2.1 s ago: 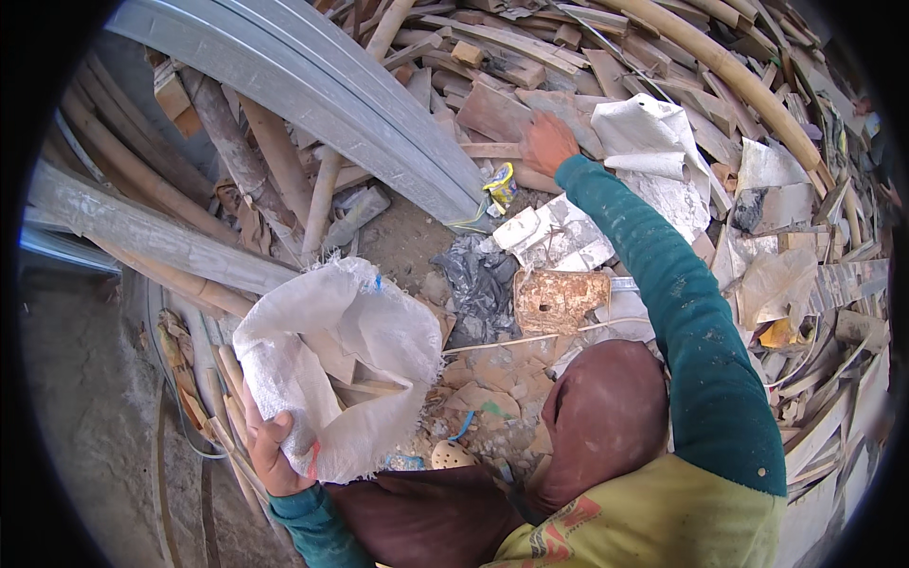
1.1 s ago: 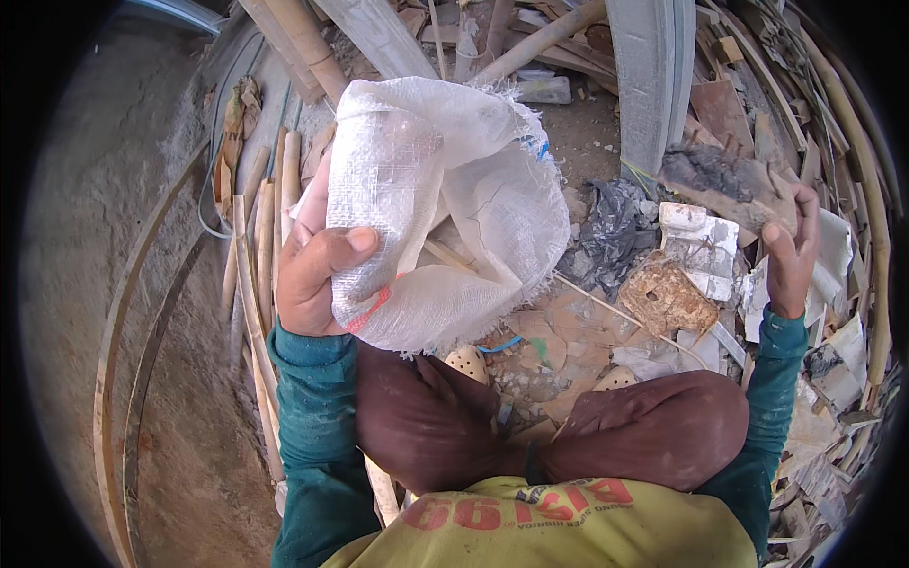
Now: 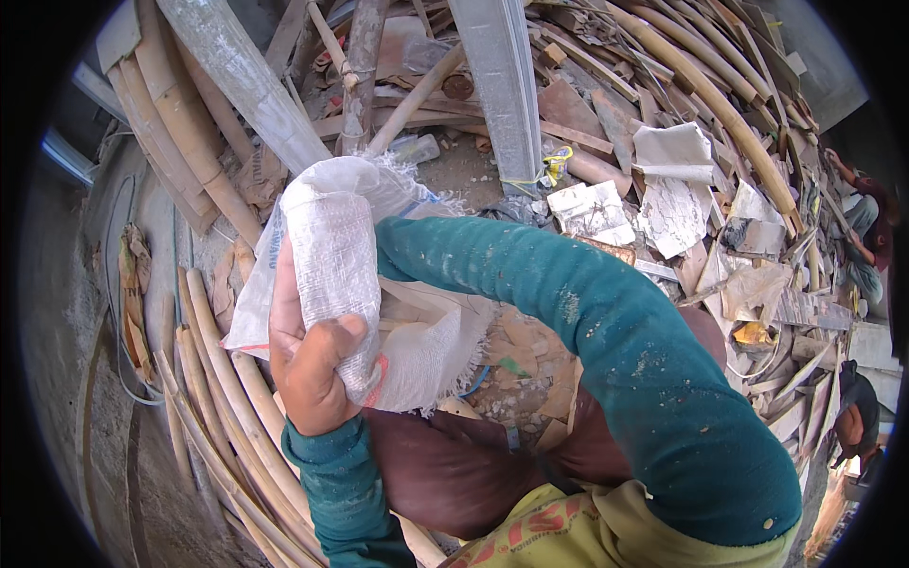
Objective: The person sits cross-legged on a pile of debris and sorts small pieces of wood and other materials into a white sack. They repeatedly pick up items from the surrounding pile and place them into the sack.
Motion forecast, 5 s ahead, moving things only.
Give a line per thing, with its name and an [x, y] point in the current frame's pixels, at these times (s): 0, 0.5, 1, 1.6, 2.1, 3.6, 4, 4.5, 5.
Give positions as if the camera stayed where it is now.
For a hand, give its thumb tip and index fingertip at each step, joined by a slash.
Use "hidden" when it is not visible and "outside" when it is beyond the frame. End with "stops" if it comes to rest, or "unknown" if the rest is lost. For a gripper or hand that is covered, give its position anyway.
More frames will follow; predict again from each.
white woven sack: [355, 284] [380, 240] [403, 216] [391, 234] [344, 249] [369, 280] [336, 318] [330, 319] [263, 318]
thick light wood block: [552, 55] [555, 53] [558, 52] [502, 189] [454, 232] hidden hidden hidden hidden
short pale dusty plank: hidden hidden hidden hidden hidden [538, 223] [483, 173] hidden hidden
left hand: [344, 331]/[305, 224] [326, 277]/[274, 227] [367, 231]/[285, 213] [345, 272]/[282, 209] [249, 273]/[233, 227] [482, 271]/[446, 178] [400, 307]/[377, 202] [499, 319]/[469, 200] [313, 409]/[273, 273]
right hand: [305, 262]/[304, 263] [510, 73]/[520, 82] [547, 51]/[565, 51] [566, 192]/[543, 149] [474, 207]/[461, 172] [594, 180]/[576, 180] [510, 128]/[494, 150] [439, 243]/[434, 250] [323, 301]/[325, 295]

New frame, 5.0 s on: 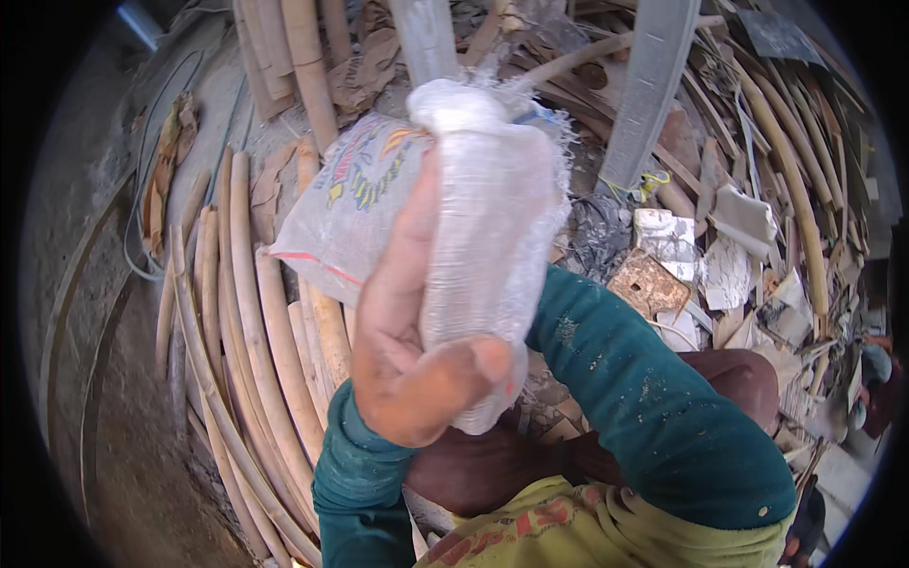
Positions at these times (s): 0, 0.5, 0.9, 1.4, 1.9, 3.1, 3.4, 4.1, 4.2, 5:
white woven sack: [440, 213] [582, 221] [564, 219] [555, 214] [586, 229] [476, 253] [458, 216] [532, 226] [534, 224] [502, 215]
grey plank with dark stain: [785, 321] [785, 321] [785, 321] [788, 327] [807, 313] hidden hidden hidden hidden hidden
left hand: [508, 348]/[443, 167] [566, 237]/[515, 121] [534, 240]/[489, 143] [536, 218]/[497, 160] [556, 212]/[540, 156] [585, 343]/[565, 189] [381, 311]/[316, 223] [477, 230]/[440, 160] [486, 225]/[454, 156] [433, 209]/[410, 165]
right hand: [392, 225]/[393, 220] [659, 244]/[648, 221] [766, 305]/[773, 315] [792, 313]/[782, 319] [800, 364]/[802, 349] [443, 224]/[439, 213] [338, 214]/[344, 197] [716, 302]/[718, 293] [714, 334]/[721, 326] [686, 384]/[684, 379]

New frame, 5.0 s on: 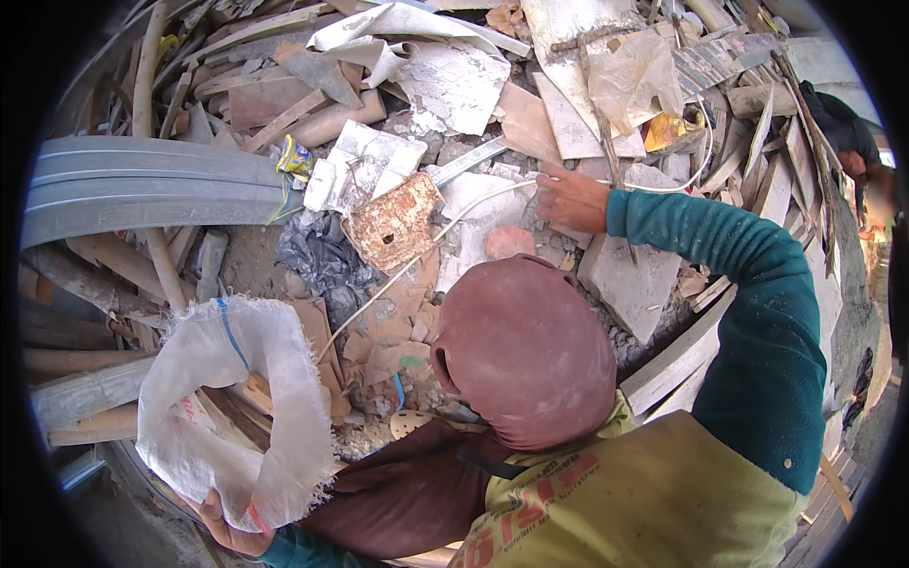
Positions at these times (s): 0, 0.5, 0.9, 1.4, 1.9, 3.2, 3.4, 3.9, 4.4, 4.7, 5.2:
white woven sack: [237, 409] [235, 408] [231, 414] [223, 464] [219, 506] [229, 420] [229, 408] [230, 407] [227, 411] [228, 410] [229, 419]
wide brown plank: [585, 177] [592, 175] [596, 137] [325, 163] hidden [228, 423] [228, 423] [228, 423] hidden hidden hidden
thin pale wood slat: hidden hidden hidden hidden hidden hidden hidden hidden [444, 24] [422, 17] [465, 30]
folded white sheet: [391, 34] [391, 34] [391, 34] [391, 34] [391, 34] [391, 34] [391, 34] [391, 34] [366, 92] [356, 62] [356, 62]
left hand: [209, 501]/[192, 480] [213, 499]/[185, 476] [214, 495]/[184, 466] [213, 503]/[160, 447] [227, 492]/[164, 426] [225, 512]/[206, 493] [214, 498]/[186, 476] [209, 496]/[180, 469] [211, 501]/[176, 465] [209, 499]/[176, 464] [217, 498]/[172, 453]
right hand: [559, 212]/[553, 209] [588, 242]/[563, 230] [610, 108]/[617, 82] outside [230, 369]/[243, 353] [473, 103]/[469, 89] [510, 153]/[499, 135] [465, 169]/[474, 135] [376, 187]/[364, 183] [474, 34]/[480, 31] [505, 51]/[517, 41]

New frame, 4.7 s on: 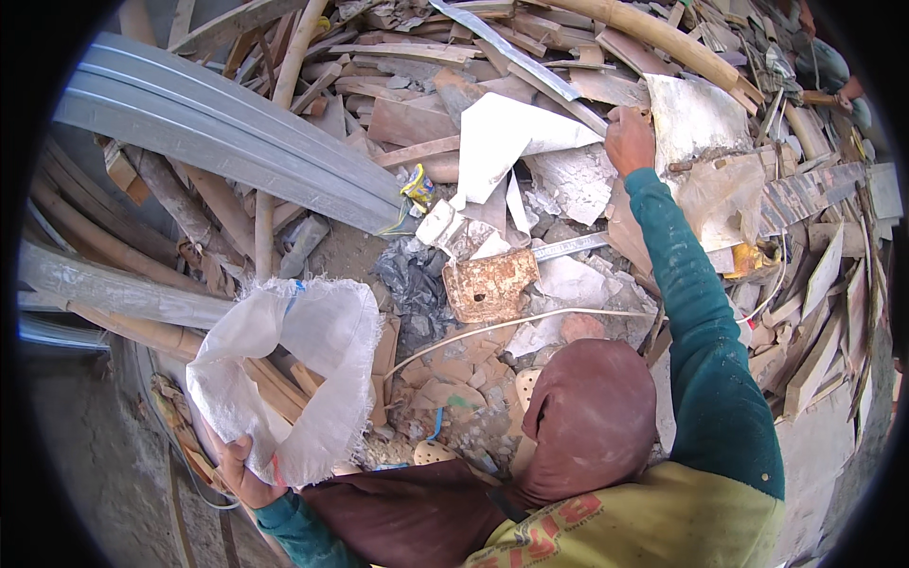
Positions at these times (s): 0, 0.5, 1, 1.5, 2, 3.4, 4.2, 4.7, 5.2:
white woven sack: [287, 379] [288, 388] [278, 404] [274, 393] [289, 374] [237, 474] [265, 413] [292, 389] [278, 383]
thin pale wood slat: [565, 99] [598, 121] [402, 294] [257, 376] hidden hidden hidden hidden hidden
narrow brown wood plank: hidden hidden hidden hidden hidden hidden hidden [547, 28] [575, 23]
left hand: [234, 443]/[210, 400] [245, 447]/[214, 390] [251, 449]/[212, 380] [240, 466]/[209, 418] [243, 445]/[217, 399] [256, 510]/[206, 434] [245, 486]/[230, 430] [238, 439]/[215, 404] [234, 437]/[207, 382]
right hand: [607, 130]/[612, 128] [628, 152]/[640, 145] [511, 286]/[518, 270] [290, 406]/[280, 382] [580, 76]/[581, 63] [323, 367]/[330, 358] [360, 188]/[367, 183] [550, 37]/[562, 25] [618, 34]/[619, 31]

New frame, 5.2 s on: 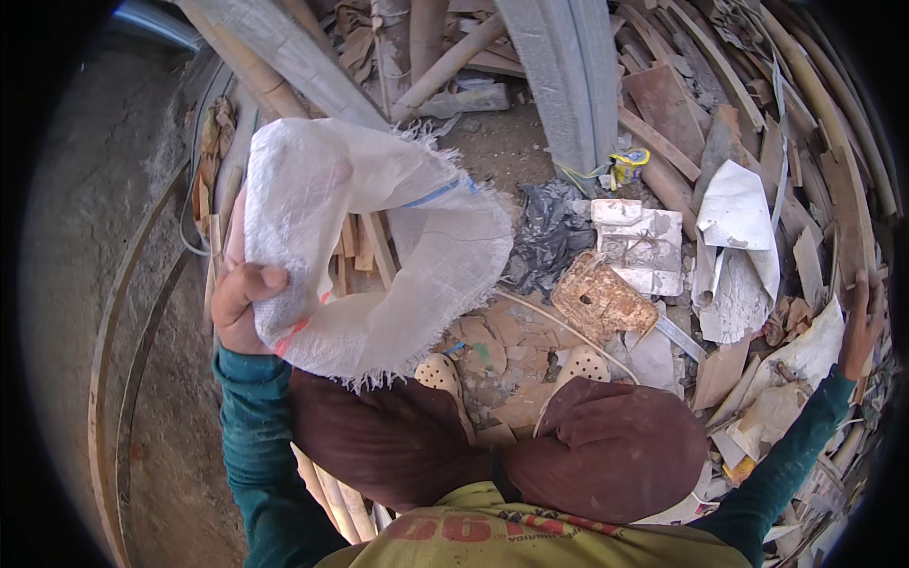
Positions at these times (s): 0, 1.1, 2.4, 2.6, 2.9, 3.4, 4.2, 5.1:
white woven sack: [369, 248] [233, 296] [390, 234] [406, 228] [405, 220] [413, 219] [357, 239] [373, 249]
small dark wood scrap: hidden hidden hidden hidden [744, 72] [759, 85] [343, 250] hidden
folded white sheet: [739, 220] [739, 220] [739, 220] [739, 220] [739, 220] [739, 220] [739, 220] [831, 256]
shiny metal strip: [780, 135] hidden [824, 131] [806, 174] stops
left hand: [271, 284]/[277, 178] [279, 415]/[279, 281] [274, 250]/[279, 173] [293, 246]/[309, 167] [289, 244]/[300, 177] [299, 232]/[300, 173] [243, 262]/[274, 166] [244, 246]/[274, 180]
right hand: [862, 272]/[860, 264] [387, 207]/[394, 205] [775, 139]/[772, 127] [758, 91]/[754, 76] [747, 84]/[743, 73] [764, 106]/[759, 91] [355, 270]/[335, 229] [790, 255]/[815, 198]

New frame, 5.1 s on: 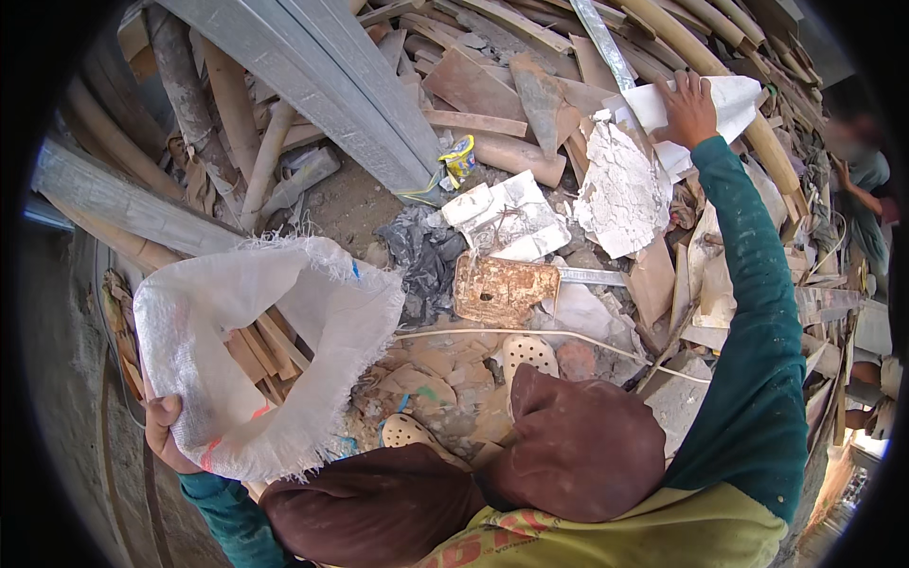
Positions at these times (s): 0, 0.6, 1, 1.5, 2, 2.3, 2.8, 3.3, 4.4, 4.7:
folded white sheet: [696, 114] [657, 154] [646, 182] [614, 218] [692, 243] [756, 200] [792, 356] [687, 349] stops
flaky white plaster sheet: [621, 192] [621, 192] [621, 192] [637, 190] [662, 188] [748, 134] hidden hidden hidden hidden
long thin brown board: hidden hidden hidden hidden hidden [635, 230] [635, 230] [631, 229] [745, 217] [776, 311]
left hand: [167, 403]/[165, 335] [179, 407]/[167, 336] [181, 399]/[170, 323] [185, 389]/[175, 320] [187, 384]/[180, 307] [182, 384]/[178, 308] [181, 374]/[178, 309] [180, 376]/[174, 317] [174, 369]/[177, 323] [179, 360]/[183, 319]
right hand: [658, 139]/[654, 74] [617, 145]/[623, 110] [573, 137]/[599, 118] [574, 161]/[590, 125] [693, 135]/[719, 111] [796, 107]/[819, 107] [792, 270]/[806, 234] [640, 218]/[658, 217] [765, 225]/[771, 199] [796, 325]/[800, 302]

